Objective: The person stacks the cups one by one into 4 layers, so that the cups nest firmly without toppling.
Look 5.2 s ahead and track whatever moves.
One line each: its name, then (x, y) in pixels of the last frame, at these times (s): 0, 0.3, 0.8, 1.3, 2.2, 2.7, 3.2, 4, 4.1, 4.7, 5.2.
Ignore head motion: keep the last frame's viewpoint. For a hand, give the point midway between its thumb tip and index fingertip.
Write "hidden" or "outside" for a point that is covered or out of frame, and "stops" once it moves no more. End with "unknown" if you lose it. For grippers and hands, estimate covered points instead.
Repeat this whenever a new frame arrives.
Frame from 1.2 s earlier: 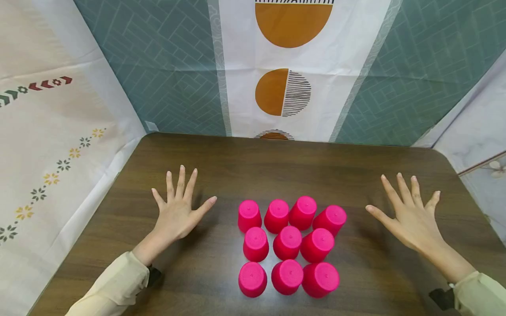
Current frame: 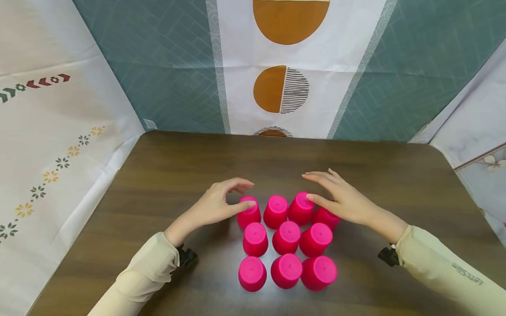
pink plastic cup: (249, 213) (249, 213) (250, 211) (251, 198) (258, 170) (257, 171) stops
pink plastic cup: (276, 212) (276, 212) (276, 210) (276, 213) (276, 214) (275, 213) (273, 215) (278, 177) (279, 175) (276, 169) (274, 171)
left hand: (250, 196) (254, 205) (250, 208) (251, 191) (259, 161) stops
right hand: (304, 189) (285, 191) (270, 208) (271, 212) (269, 212) (268, 212) (267, 213) (280, 169) (282, 165) (277, 161) (274, 164)

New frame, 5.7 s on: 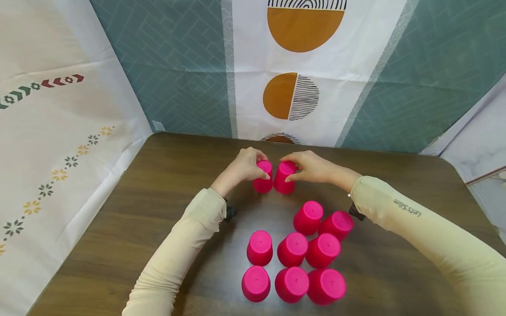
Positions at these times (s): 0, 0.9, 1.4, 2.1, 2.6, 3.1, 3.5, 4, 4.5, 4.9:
pink plastic cup: (285, 177) (302, 183) stops
pink plastic cup: (308, 218) (308, 218) (308, 218) (311, 217) (317, 201) (312, 181) stops
left hand: (265, 169) (276, 163) (319, 186) (317, 216) (322, 195) (318, 177) (315, 176) (314, 175) (318, 172) (315, 192)
right hand: (281, 172) (288, 170) (324, 185) (338, 224) (339, 225) (338, 224) (338, 225) (338, 224) (338, 224) (344, 218)

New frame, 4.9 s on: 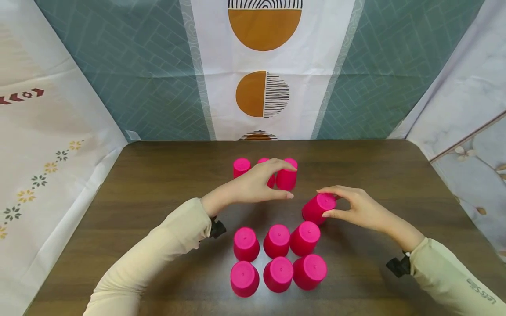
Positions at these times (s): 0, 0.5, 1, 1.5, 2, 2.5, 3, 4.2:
pink plastic cup: (319, 208) (318, 180) (309, 174) stops
pink plastic cup: (246, 244) (246, 244) (244, 244) (245, 243) (242, 238) (233, 195) (245, 158) (252, 152)
left hand: (290, 184) (253, 229) (246, 240) (245, 240) (241, 234) (228, 188) (240, 150) (252, 143)
right hand: (320, 206) (320, 176) (308, 167) (305, 167) (307, 164) (293, 192) (274, 236) (271, 240)

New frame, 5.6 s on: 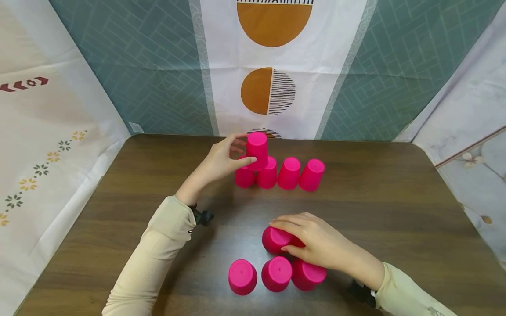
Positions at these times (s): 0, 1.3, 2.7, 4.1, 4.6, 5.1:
pink plastic cup: (276, 239) (293, 155) (278, 152) (279, 148) stops
pink plastic cup: (243, 276) (243, 276) (239, 279) (235, 267) (257, 229) (318, 179)
left hand: (248, 147) (241, 273) (244, 276) (236, 262) (260, 224) (322, 178)
right hand: (274, 239) (296, 151) (279, 143) (306, 212) (307, 238) (304, 242)

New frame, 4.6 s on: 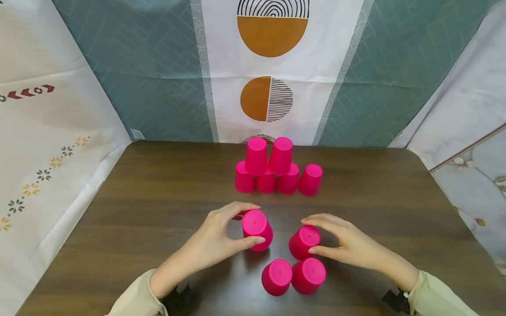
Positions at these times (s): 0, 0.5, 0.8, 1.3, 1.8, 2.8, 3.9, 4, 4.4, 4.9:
pink plastic cup: (304, 242) (306, 244) (306, 244) (306, 244) (306, 243) (306, 244) (303, 239) (304, 235) (308, 197) (288, 152)
pink plastic cup: (257, 230) (316, 182) (330, 172) (325, 156) (317, 152) (309, 156) (302, 159) stops
left hand: (260, 225) (319, 180) (335, 171) (330, 154) (321, 149) (312, 150) (295, 251) (290, 256) (283, 278) (280, 278)
right hand: (305, 239) (302, 243) (303, 243) (303, 244) (303, 243) (303, 243) (302, 238) (304, 234) (311, 193) (291, 141)

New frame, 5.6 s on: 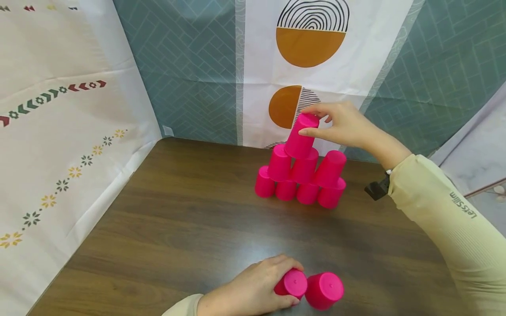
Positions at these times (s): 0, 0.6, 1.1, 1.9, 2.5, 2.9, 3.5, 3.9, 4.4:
pink plastic cup: (292, 285) (292, 286) (292, 285) (292, 285) (293, 286) (293, 283) (289, 219) (313, 169) (335, 135)
left hand: (299, 289) (299, 290) (298, 288) (300, 291) (300, 289) (298, 282) (292, 220) (319, 168) (341, 126)
right hand: (300, 123) (296, 120) (294, 121) (302, 123) (321, 163) (332, 213) (340, 278) (329, 297) (327, 296)

